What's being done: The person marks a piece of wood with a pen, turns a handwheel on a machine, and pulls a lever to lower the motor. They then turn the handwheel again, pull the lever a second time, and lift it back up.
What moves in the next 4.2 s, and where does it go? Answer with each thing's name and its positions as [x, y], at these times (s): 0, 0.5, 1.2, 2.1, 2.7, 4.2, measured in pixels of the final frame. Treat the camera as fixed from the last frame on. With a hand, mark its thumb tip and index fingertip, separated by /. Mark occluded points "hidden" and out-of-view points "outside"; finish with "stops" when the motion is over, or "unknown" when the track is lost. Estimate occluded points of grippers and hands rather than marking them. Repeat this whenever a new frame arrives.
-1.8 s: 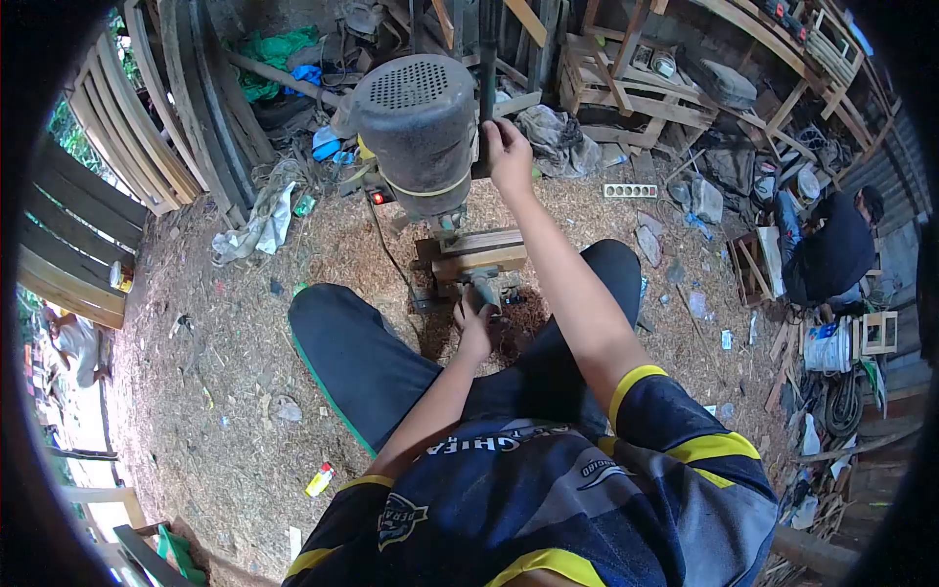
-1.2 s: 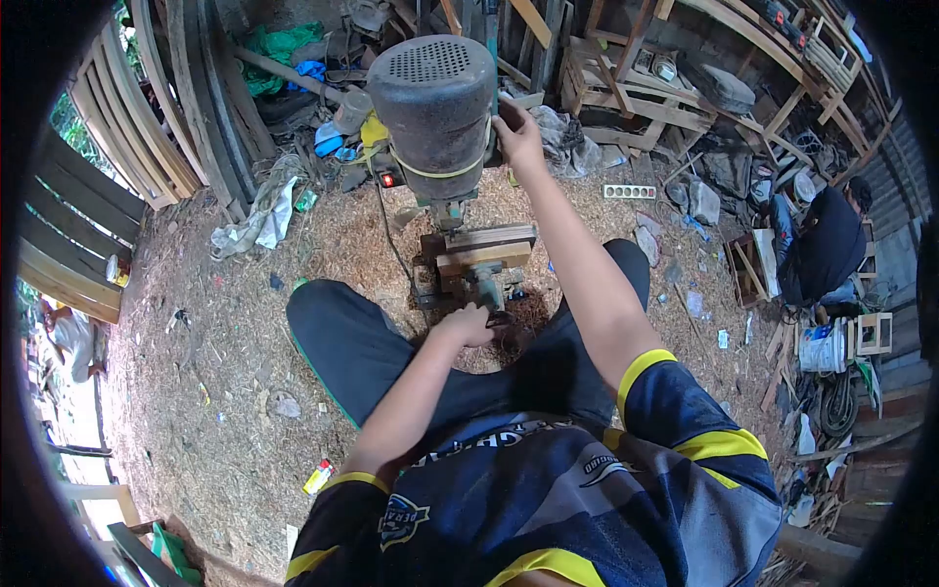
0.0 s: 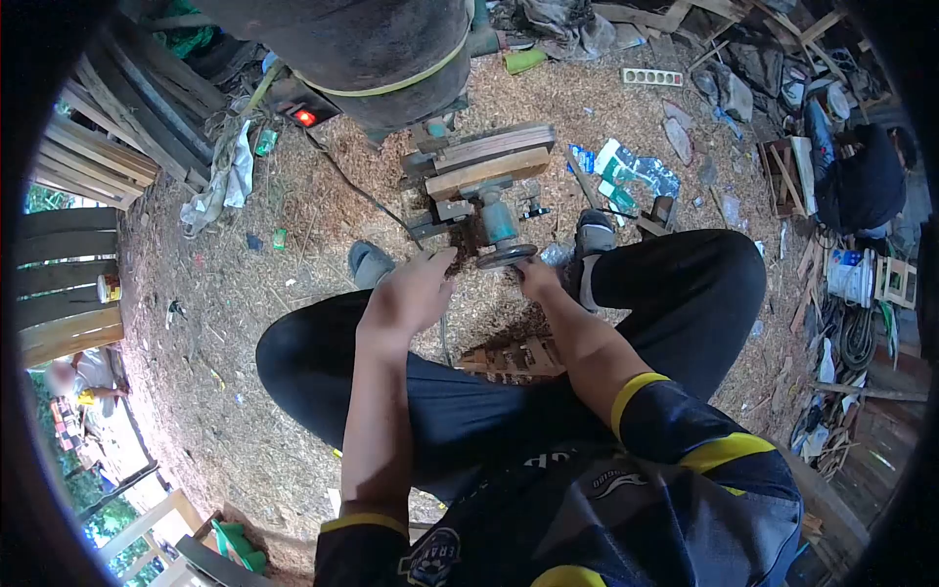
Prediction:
left hand: [448, 285]/[447, 250] [462, 272]/[463, 239] [500, 278]/[486, 245] [495, 277]/[487, 242] [492, 284]/[483, 243] [528, 238]/[528, 201]
right hand: [521, 274]/[516, 261] [515, 269]/[520, 265] [510, 264]/[508, 256] [512, 266]/[513, 261] [509, 265]/[513, 265] [550, 215]/[549, 223]

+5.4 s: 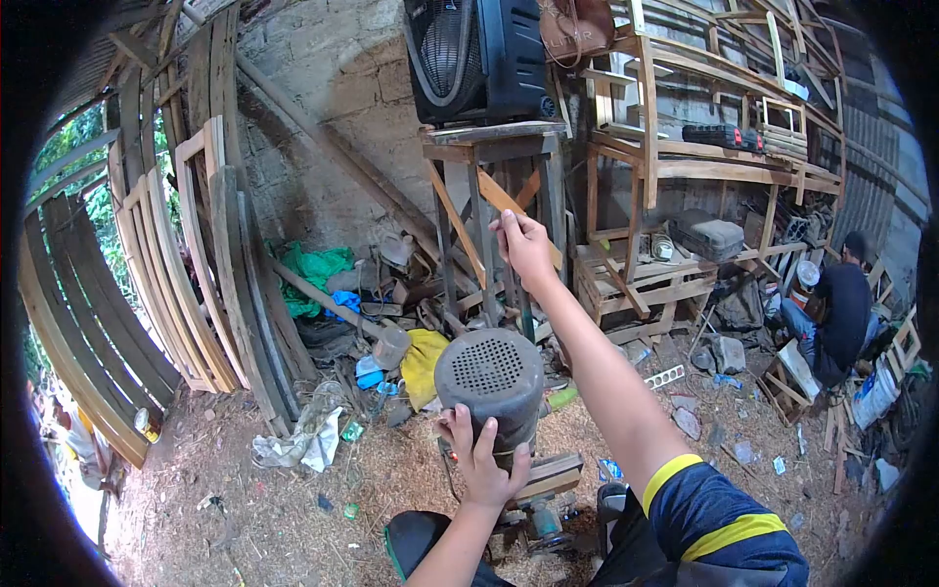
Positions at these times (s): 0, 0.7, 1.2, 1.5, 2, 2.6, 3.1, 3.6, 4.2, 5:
machine lever with black grip: [511, 279] [540, 306] [558, 322] [580, 352] [626, 386] [612, 399] [609, 403] [603, 400] [581, 394] [588, 411]
left hand: [520, 446]/[490, 420] [516, 448]/[489, 424] [515, 451]/[485, 424] [515, 452]/[485, 427] [506, 464]/[487, 432] [508, 456]/[470, 424] [517, 457]/[470, 427] [518, 456]/[468, 427] [506, 446]/[464, 426] [501, 476]/[480, 439]
right hand: [506, 212]/[492, 232] [510, 224]/[514, 242] [513, 230]/[515, 252] [527, 259]/[526, 281] [563, 311]/[555, 332] [548, 303]/[561, 337] [545, 309]/[552, 337] [548, 311]/[540, 333] [580, 367]/[577, 383] [579, 369]/[576, 385]

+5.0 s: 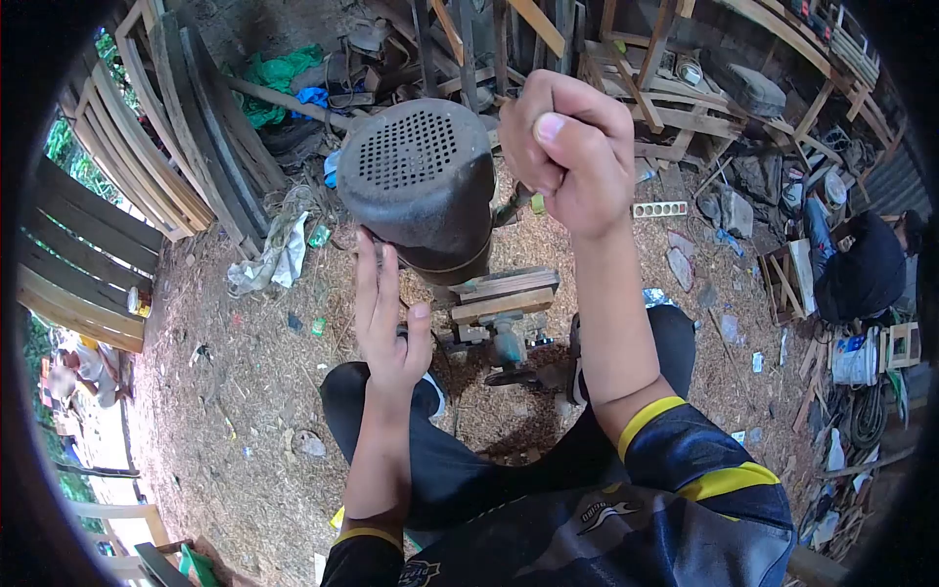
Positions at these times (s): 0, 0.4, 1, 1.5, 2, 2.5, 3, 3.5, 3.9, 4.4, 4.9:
grey machine motor: [420, 181] [424, 185] [429, 196] [436, 215] [426, 242] [428, 223] [425, 170] [383, 214] [418, 195] [421, 220] [421, 220]
machine lever with black grip: [519, 197] [525, 155] [529, 202] [535, 212] [532, 233] [533, 239] [582, 170] [547, 170] [536, 77] [501, 178] [501, 178]
left hand: [416, 301]/[388, 241] [443, 293]/[390, 233] [430, 287]/[388, 231] [426, 290]/[395, 230] [425, 308]/[395, 241] [430, 316]/[383, 250] [418, 294]/[383, 228] [392, 302]/[371, 235] [358, 324]/[339, 256] [376, 345]/[400, 324] [379, 353]/[405, 344]
right hand: [539, 123]/[533, 156] [507, 31]/[508, 66] [527, 89]/[526, 126] [523, 85]/[522, 131] [527, 102]/[536, 149] [545, 124]/[542, 177] [559, 168]/[547, 178] [544, 188]/[519, 165] [514, 171]/[514, 162] [555, 231]/[548, 224] [534, 386]/[535, 384]

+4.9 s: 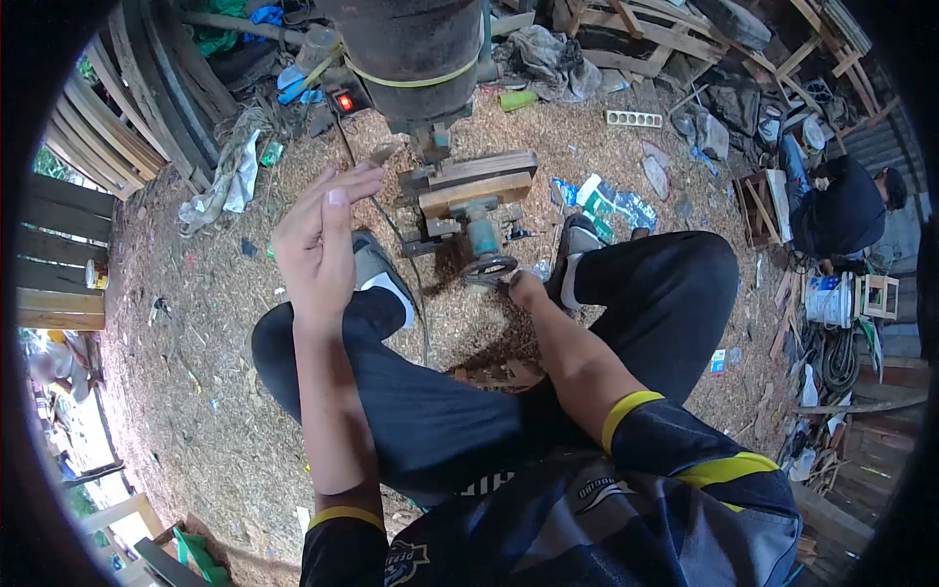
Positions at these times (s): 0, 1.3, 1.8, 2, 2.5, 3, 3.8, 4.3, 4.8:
left hand: [339, 185]/[373, 181] [226, 205]/[287, 185] [226, 205]/[287, 184] [226, 205]/[287, 184] [217, 213]/[278, 194] [216, 211]/[277, 192] [241, 201]/[301, 192] [269, 206]/[311, 197] [346, 199]/[347, 169]
right hand: [511, 287]/[511, 286] [490, 287]/[500, 285] [492, 288]/[497, 284] [492, 289]/[500, 286] [492, 286]/[502, 283] [491, 287]/[502, 284] [491, 282]/[501, 285] [515, 276]/[520, 275] [538, 181]/[544, 181]

